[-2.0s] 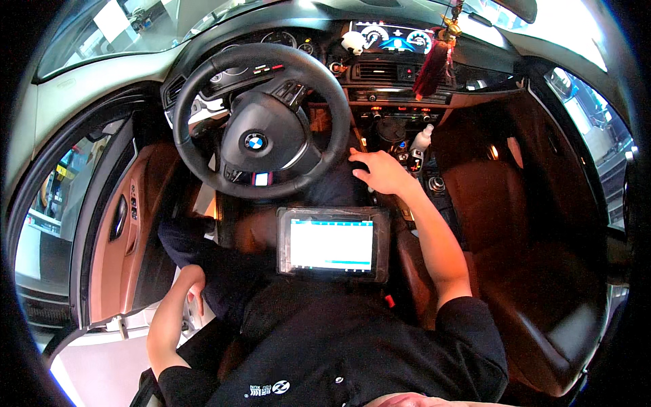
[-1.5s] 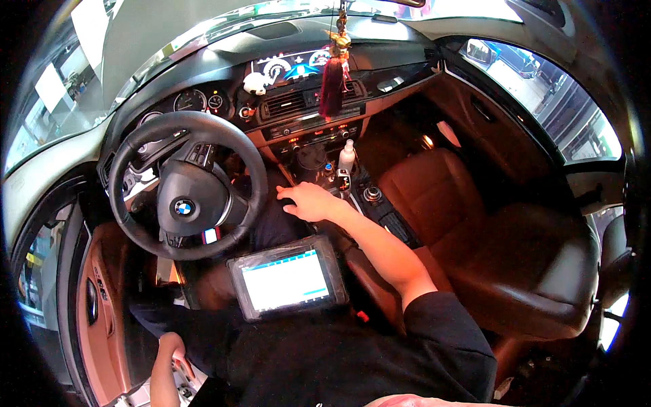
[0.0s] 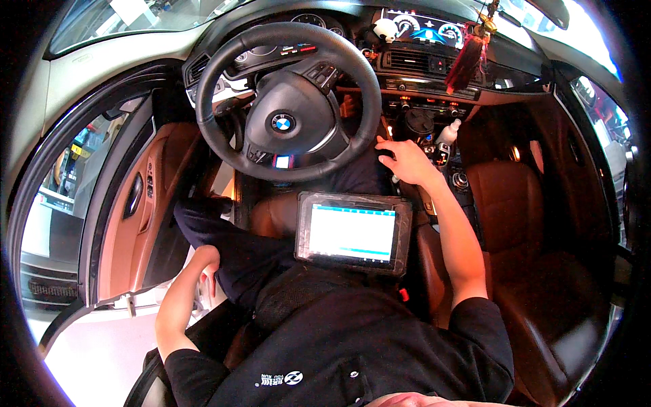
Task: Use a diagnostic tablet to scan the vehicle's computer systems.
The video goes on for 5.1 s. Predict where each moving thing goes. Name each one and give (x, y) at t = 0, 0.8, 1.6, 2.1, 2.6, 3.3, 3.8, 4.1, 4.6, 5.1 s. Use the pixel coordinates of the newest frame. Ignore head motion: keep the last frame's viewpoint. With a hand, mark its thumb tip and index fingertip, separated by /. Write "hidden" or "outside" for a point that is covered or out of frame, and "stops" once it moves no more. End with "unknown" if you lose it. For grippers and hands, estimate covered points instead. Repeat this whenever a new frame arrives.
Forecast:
left hand: (200, 272)/(212, 289) (207, 281)/(211, 290) (206, 283)/(211, 292) (199, 283)/(206, 296) (203, 285)/(208, 296) (204, 282)/(209, 290) (204, 267)/(201, 264) (209, 254)/(206, 251) stops

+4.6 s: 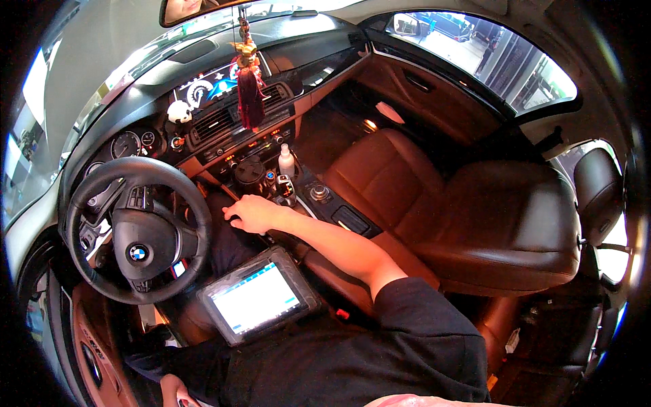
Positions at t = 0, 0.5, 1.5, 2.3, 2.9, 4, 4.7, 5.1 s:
black BMW steering wheel: (138, 241) (138, 241) (138, 241) (138, 241) (138, 241) (139, 239) (140, 233) (151, 226)
left hand: (180, 377)/(176, 376) (182, 378)/(178, 377) (185, 383)/(181, 383) outside outside (194, 405)/outside (180, 405)/outside (190, 394)/(209, 404)
right hand: (232, 223)/(229, 218) (234, 223)/(229, 216) (235, 222)/(230, 215) (236, 215)/(231, 209) (236, 217)/(231, 211) (213, 197)/(213, 182) (196, 216)/(204, 204) (204, 229)/(214, 226)

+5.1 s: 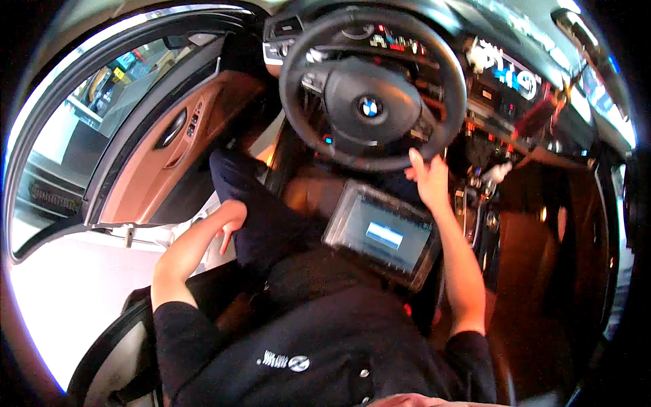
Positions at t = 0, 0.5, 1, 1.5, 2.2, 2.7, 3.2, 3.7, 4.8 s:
black BMW steering wheel: (371, 97) (361, 93) (370, 93) (358, 92) (362, 99) (370, 102) (366, 126) (370, 155) (370, 155)
left hand: (216, 225)/(220, 246) (215, 227)/(211, 249) (212, 227)/(220, 247) (220, 231)/(217, 231) (208, 246)/(207, 238) (204, 252)/(204, 242) (216, 239)/(212, 230) (185, 243)/(188, 242) (201, 232)/(199, 241)
right hand: (408, 146)/(412, 151) (407, 145)/(411, 152) (410, 148)/(414, 154) (404, 151)/(407, 163) (397, 162)/(405, 166) (398, 161)/(408, 173) (409, 166)/(412, 162) (417, 176)/(421, 157) (413, 164)/(414, 147)

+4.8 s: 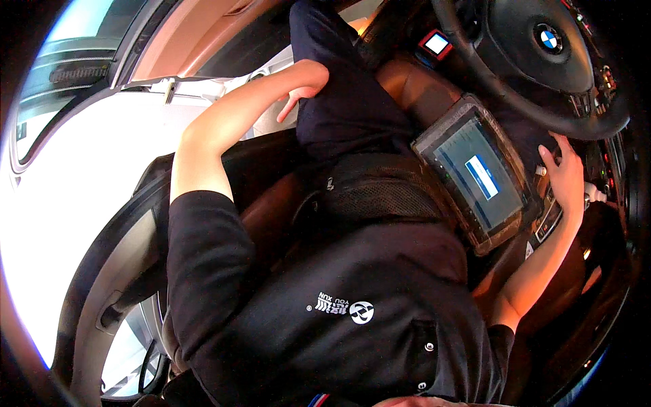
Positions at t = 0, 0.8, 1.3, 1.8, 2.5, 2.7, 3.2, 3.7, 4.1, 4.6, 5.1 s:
left hand: (275, 87)/(269, 96) (285, 90)/(285, 106) (287, 95)/(280, 92) (305, 82)/(298, 98) (292, 98)/(285, 93) (292, 96)/(285, 91) (288, 98)/(281, 97) (277, 102)/(279, 113) (326, 94)/(334, 90) (300, 98)/(298, 101) (291, 88)/(288, 102)
right hand: (544, 139)/(551, 124) (548, 149)/(556, 135) (547, 156)/(555, 146) (549, 167)/(558, 155) (426, 178)/(417, 166) (424, 182)/(416, 169) (425, 179)/(422, 173) (409, 78)/(402, 73) (244, 43)/(229, 40) (483, 93)/(479, 76) (602, 166)/(623, 145)

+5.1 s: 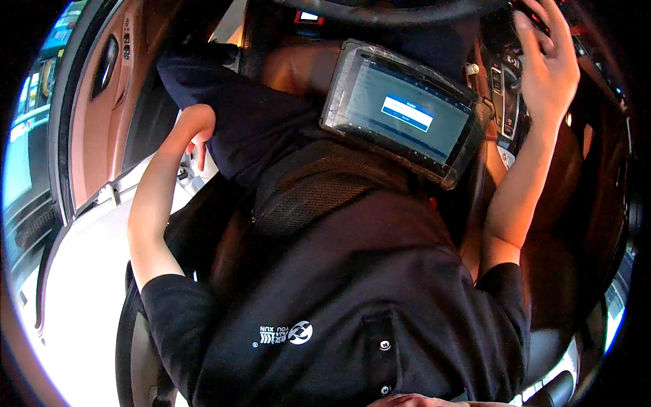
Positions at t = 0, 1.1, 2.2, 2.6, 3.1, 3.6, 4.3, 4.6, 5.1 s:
left hand: (193, 141)/(199, 154) (191, 145)/(197, 158) (191, 151)/(196, 164) (193, 149)/(196, 156) (193, 144)/(204, 154) (191, 144)/(191, 165) (200, 139)/(200, 163) (198, 136)/(197, 159) (197, 134)/(197, 156)

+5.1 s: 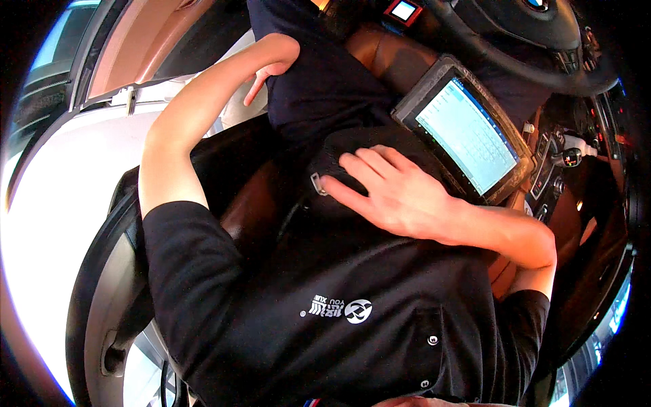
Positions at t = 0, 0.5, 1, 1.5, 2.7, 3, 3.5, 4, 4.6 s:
left hand: (246, 74)/(236, 94) (237, 75)/(228, 94) (253, 83)/(241, 107) (249, 90)/(231, 119) (263, 70)/(259, 79) (265, 69)/(263, 75) (240, 97)/(235, 95) (237, 91)/(233, 97) (239, 86)/(236, 102)
right hand: (361, 197)/(332, 174) (361, 138)/(355, 127) (292, 176)/(312, 187) (302, 202)/(326, 202) (299, 186)/(298, 189) (354, 50)/(353, 51) (514, 158)/(529, 133) (479, 177)/(515, 138) (535, 149)/(535, 145)

